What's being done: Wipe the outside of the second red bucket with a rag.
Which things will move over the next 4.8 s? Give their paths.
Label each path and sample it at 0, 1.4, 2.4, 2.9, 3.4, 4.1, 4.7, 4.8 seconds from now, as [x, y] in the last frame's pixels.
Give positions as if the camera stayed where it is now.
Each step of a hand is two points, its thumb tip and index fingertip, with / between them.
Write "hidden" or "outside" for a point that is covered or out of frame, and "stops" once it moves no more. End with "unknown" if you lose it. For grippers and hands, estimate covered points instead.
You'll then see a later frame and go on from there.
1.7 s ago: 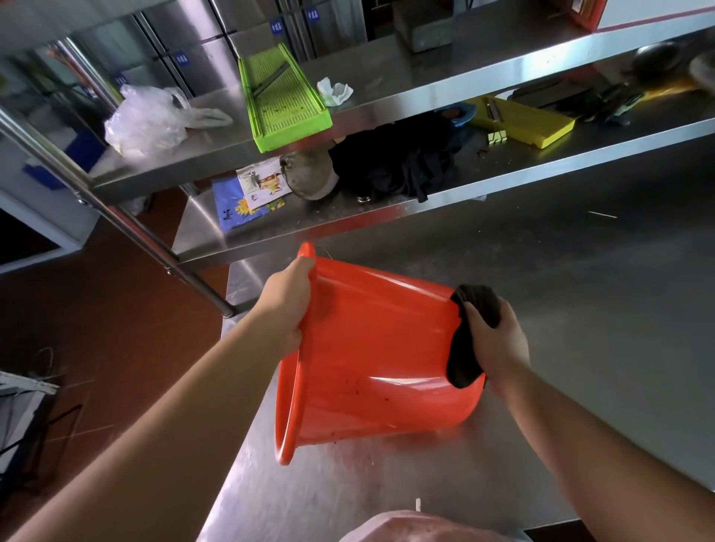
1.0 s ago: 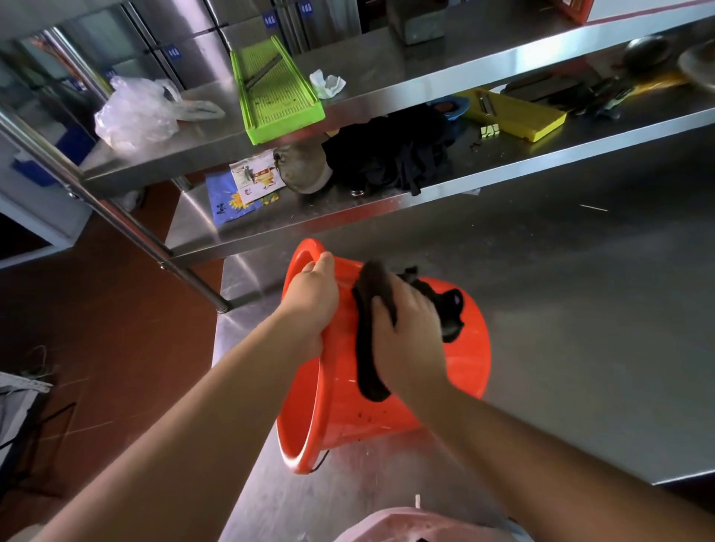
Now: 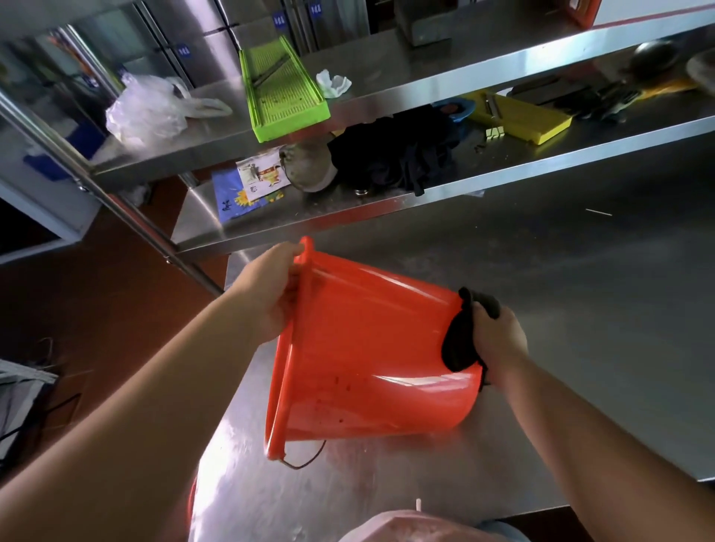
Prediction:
red plastic bucket: [369, 351] [383, 343] [367, 352] [362, 356] [385, 339] [380, 339] stops
dark rag: [466, 330] [481, 345] [377, 300] [468, 362] [483, 336] [479, 329] [362, 302] [362, 302]
left hand: [312, 248]/[320, 263] [334, 233]/[341, 272] [351, 241]/[359, 256] [333, 243]/[338, 273] [335, 270]/[349, 281] [338, 266]/[350, 264] [338, 246]/[349, 258] [334, 246]/[346, 261]
right hand: [476, 307]/[476, 307] [489, 328]/[498, 323] [351, 304]/[357, 264] [476, 348]/[483, 347] [500, 311]/[498, 319] [493, 313]/[495, 315] [339, 301]/[353, 263] [349, 302]/[361, 271]

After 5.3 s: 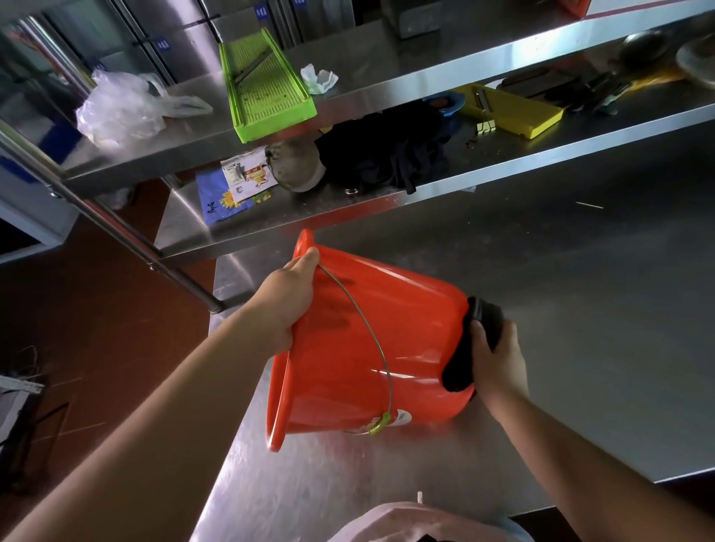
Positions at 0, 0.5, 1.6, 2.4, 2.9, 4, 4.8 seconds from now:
red plastic bucket: [363, 342] [364, 339] [371, 334] [376, 319] [374, 322] [365, 319] [352, 355]
dark rag: [469, 341] [468, 307] [399, 377] [376, 380] [488, 325] [465, 296] [383, 310]
left hand: [318, 243]/[325, 266] [327, 260]/[342, 265] [334, 231]/[339, 246] [359, 245]/[360, 256] [366, 273]/[366, 267] [341, 281]/[344, 277] [345, 245]/[346, 256]
right hand: [474, 326]/[482, 326] [466, 288]/[481, 289] [397, 374]/[412, 374] [367, 376]/[377, 369] [494, 319]/[500, 302] [469, 306]/[469, 307] [375, 316]/[374, 307]

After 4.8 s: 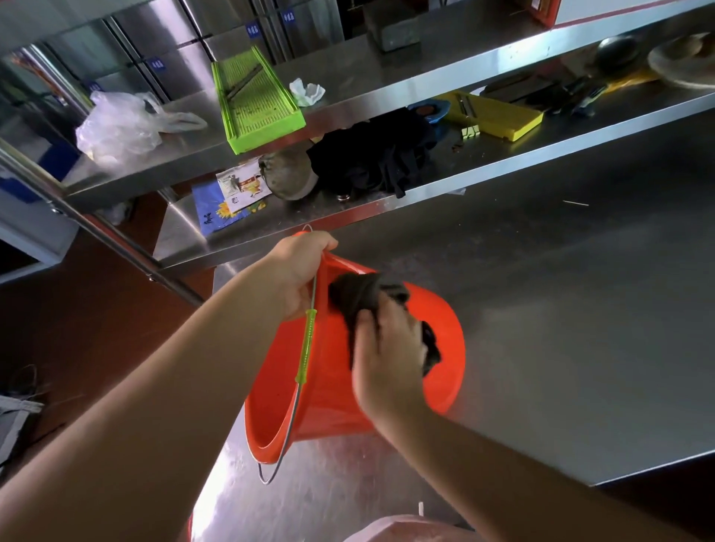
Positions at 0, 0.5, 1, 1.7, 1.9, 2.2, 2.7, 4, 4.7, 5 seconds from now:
red plastic bucket: [346, 352] [348, 351] [359, 340] [360, 357] [364, 356] [363, 354] [354, 349] [354, 352] [348, 344] [353, 339]
dark rag: [374, 307] [457, 327] [467, 342] [461, 331] [439, 299] [424, 295] [401, 330] [460, 323] [443, 335] [467, 343]
left hand: [336, 247]/[338, 257] [334, 246]/[338, 266] [337, 253]/[346, 257] [327, 271]/[320, 263] [341, 268]/[334, 264] [355, 268]/[345, 273] [347, 249]/[347, 262] [353, 265]/[354, 270] [344, 229]/[344, 255] [354, 231]/[350, 254]
right hand: [366, 313]/[366, 305] [460, 338]/[459, 338] [480, 332]/[480, 333] [472, 315]/[469, 320] [449, 280]/[450, 285] [402, 263]/[405, 277] [390, 318]/[388, 328] [463, 335]/[467, 307] [432, 356]/[446, 344] [469, 353]/[476, 341]

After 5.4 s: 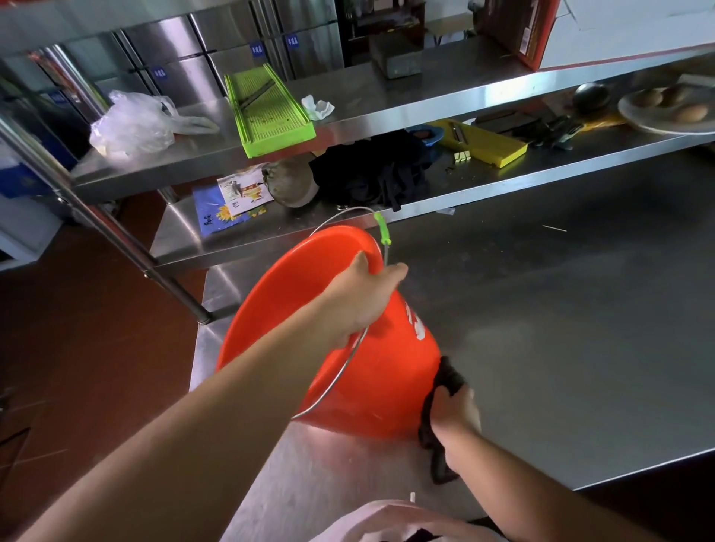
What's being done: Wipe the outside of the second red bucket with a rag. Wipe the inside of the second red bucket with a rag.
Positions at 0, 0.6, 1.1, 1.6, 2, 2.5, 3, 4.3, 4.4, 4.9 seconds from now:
red plastic bucket: [341, 332] [309, 349] [304, 358] [314, 356] [323, 359] [323, 362] [323, 354] [340, 359] [342, 360] [337, 371]
dark rag: [439, 413] [479, 340] [385, 235] [320, 263] [324, 265] [371, 286] [377, 281] [367, 271] [367, 272] [427, 340]
left hand: [405, 260]/[371, 260] [401, 431]/[397, 352] [395, 443]/[380, 372] [238, 334]/[229, 312] [236, 304]/[229, 308] [230, 302]/[227, 304] [232, 324]/[217, 312] [268, 327]/[256, 285] stops
right hand: [448, 391]/[444, 388] [489, 310]/[478, 326] [385, 230]/[384, 228] [320, 282]/[316, 255] [326, 281]/[322, 244] [371, 308]/[385, 265] [377, 296]/[383, 259] [375, 288]/[363, 246] [373, 289]/[362, 247] [417, 355]/[444, 308]

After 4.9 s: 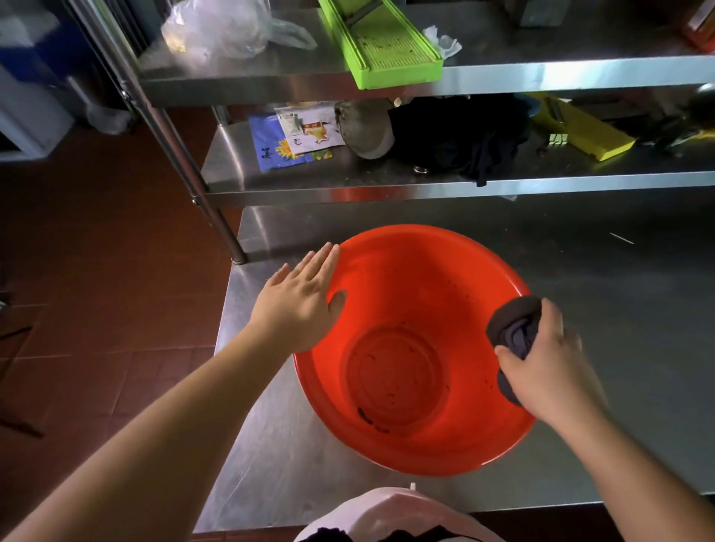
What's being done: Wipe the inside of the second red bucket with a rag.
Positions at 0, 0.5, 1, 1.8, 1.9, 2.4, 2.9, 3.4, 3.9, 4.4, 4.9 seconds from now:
red plastic bucket: [413, 349] [407, 329] [405, 333] [414, 318] [414, 318] [414, 318] [409, 314] [406, 310] [410, 313] [415, 313] [437, 352]
dark rag: [515, 335] [451, 247] [488, 312] [481, 271] [495, 300] [490, 288] [488, 292] [493, 286] [486, 288] [404, 382] [422, 389]
left hand: [345, 287]/[334, 241] [366, 284]/[351, 236] [363, 278]/[344, 236] [358, 278]/[338, 234] [358, 276]/[339, 234] [360, 278]/[337, 239] [357, 281]/[335, 237] [363, 295]/[330, 258] [354, 285]/[316, 247] [353, 287]/[319, 248] [374, 303]/[360, 256]
right hand: [500, 349]/[542, 306] [456, 267]/[451, 214] [484, 335]/[501, 279] [488, 292]/[483, 245] [496, 318]/[496, 275] [495, 302]/[490, 272] [489, 312]/[485, 279] [490, 297]/[531, 249] [486, 304]/[519, 260] [395, 381]/[423, 392] [417, 353]/[410, 360]

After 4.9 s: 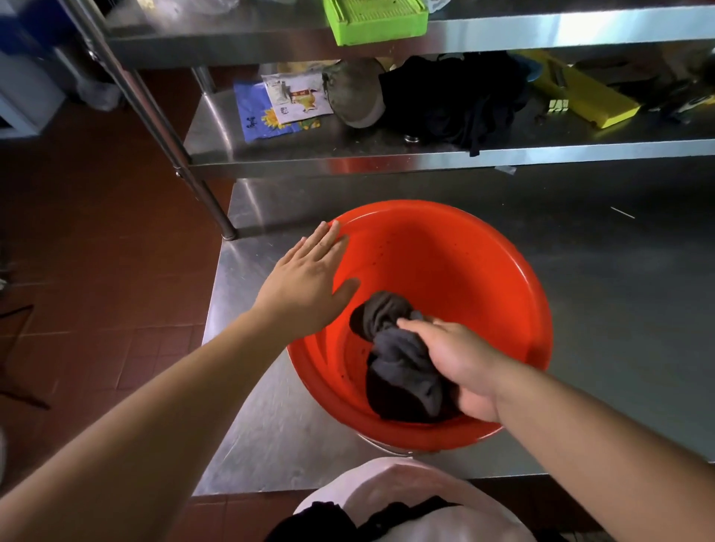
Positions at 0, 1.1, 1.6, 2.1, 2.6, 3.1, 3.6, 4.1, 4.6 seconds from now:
red plastic bucket: [419, 324] hidden [418, 308] [420, 304] [412, 312] [419, 307] [415, 313] [419, 308] [416, 315]
dark rag: [400, 360] hidden [400, 399] [406, 406] [439, 397] [425, 399] [450, 397] [455, 370] [452, 386]

